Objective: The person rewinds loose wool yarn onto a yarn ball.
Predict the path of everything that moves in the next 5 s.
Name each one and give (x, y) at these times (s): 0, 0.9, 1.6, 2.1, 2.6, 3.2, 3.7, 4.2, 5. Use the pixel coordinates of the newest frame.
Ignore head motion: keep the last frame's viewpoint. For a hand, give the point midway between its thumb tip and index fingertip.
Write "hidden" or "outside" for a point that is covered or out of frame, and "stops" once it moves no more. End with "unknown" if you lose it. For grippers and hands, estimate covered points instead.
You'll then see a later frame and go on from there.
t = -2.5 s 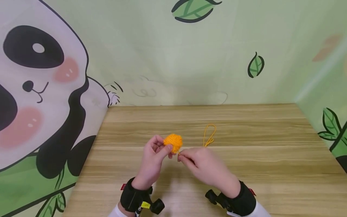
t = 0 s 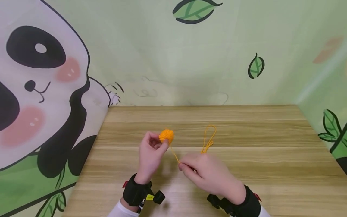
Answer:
orange yarn ball: (167, 136) (180, 161) (168, 138) (176, 145) (184, 160) (179, 155) (174, 143) (184, 154) (181, 155)
left hand: (164, 138) (173, 158) (165, 138) (172, 145) (176, 158) (173, 153) (169, 144) (178, 155) (174, 154)
right hand: (179, 163) (186, 146) (177, 170) (181, 159) (185, 146) (183, 158) (180, 165) (186, 152) (183, 155)

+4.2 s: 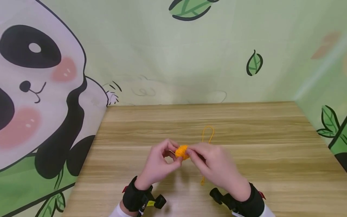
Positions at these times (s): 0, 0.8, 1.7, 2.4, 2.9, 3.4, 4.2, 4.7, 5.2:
orange yarn ball: (182, 153) (179, 154) (176, 145) (183, 162) (176, 151) (173, 141) (185, 158) (176, 147) (173, 145)
left hand: (176, 154) (172, 153) (171, 146) (176, 159) (170, 149) (169, 143) (177, 158) (170, 148) (168, 145)
right hand: (184, 151) (182, 153) (181, 158) (185, 146) (180, 153) (177, 165) (184, 144) (179, 158) (180, 157)

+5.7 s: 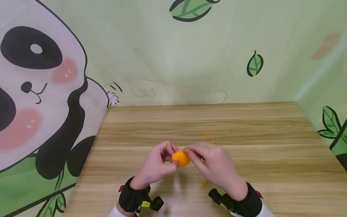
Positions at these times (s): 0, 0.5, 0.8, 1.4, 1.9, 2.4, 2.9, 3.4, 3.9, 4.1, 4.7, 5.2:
orange yarn ball: (181, 158) (180, 162) (174, 148) (177, 147) (186, 163) (171, 143) (181, 157) (186, 154) (184, 156) (182, 150) (172, 139) (177, 144)
left hand: (173, 157) (172, 158) (169, 147) (172, 149) (177, 161) (165, 144) (173, 155) (183, 146) (185, 152) (180, 146) (170, 136) (175, 141)
right hand: (183, 149) (180, 148) (175, 159) (181, 159) (184, 146) (178, 160) (183, 149) (185, 141) (182, 143) (183, 141) (176, 160) (177, 156)

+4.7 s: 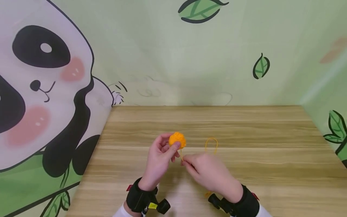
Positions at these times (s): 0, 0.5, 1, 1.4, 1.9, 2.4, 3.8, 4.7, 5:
orange yarn ball: (177, 140) (183, 145) (189, 154) (190, 152) (180, 140) (181, 143) (181, 144) (189, 160) (188, 157)
left hand: (176, 137) (181, 142) (187, 150) (185, 149) (176, 138) (179, 140) (177, 142) (185, 155) (183, 153)
right hand: (181, 161) (183, 157) (191, 145) (190, 143) (184, 156) (186, 163) (187, 162) (191, 146) (188, 148)

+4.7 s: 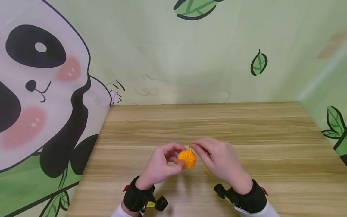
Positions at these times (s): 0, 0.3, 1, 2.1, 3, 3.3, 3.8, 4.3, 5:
orange yarn ball: (187, 159) (186, 155) (176, 140) (188, 161) (180, 142) (188, 154) (189, 157) (175, 142) (183, 154)
left hand: (183, 154) (181, 151) (172, 139) (183, 157) (177, 141) (184, 151) (183, 154) (171, 140) (179, 151)
right hand: (189, 144) (186, 147) (185, 161) (188, 144) (185, 159) (189, 147) (188, 143) (184, 159) (188, 146)

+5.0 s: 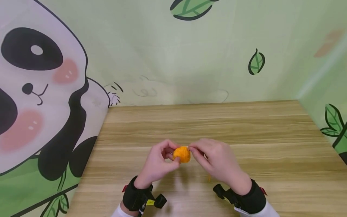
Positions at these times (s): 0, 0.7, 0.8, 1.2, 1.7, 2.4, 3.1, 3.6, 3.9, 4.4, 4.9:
orange yarn ball: (182, 155) (182, 159) (182, 159) (179, 150) (177, 141) (191, 159) (175, 141) (185, 156) (188, 164) (180, 153) (175, 143)
left hand: (177, 152) (177, 155) (176, 155) (173, 147) (173, 142) (184, 157) (170, 141) (180, 153) (182, 160) (174, 151) (171, 142)
right hand: (186, 147) (184, 147) (183, 147) (180, 156) (180, 162) (188, 143) (184, 162) (189, 147) (189, 143) (183, 156) (183, 165)

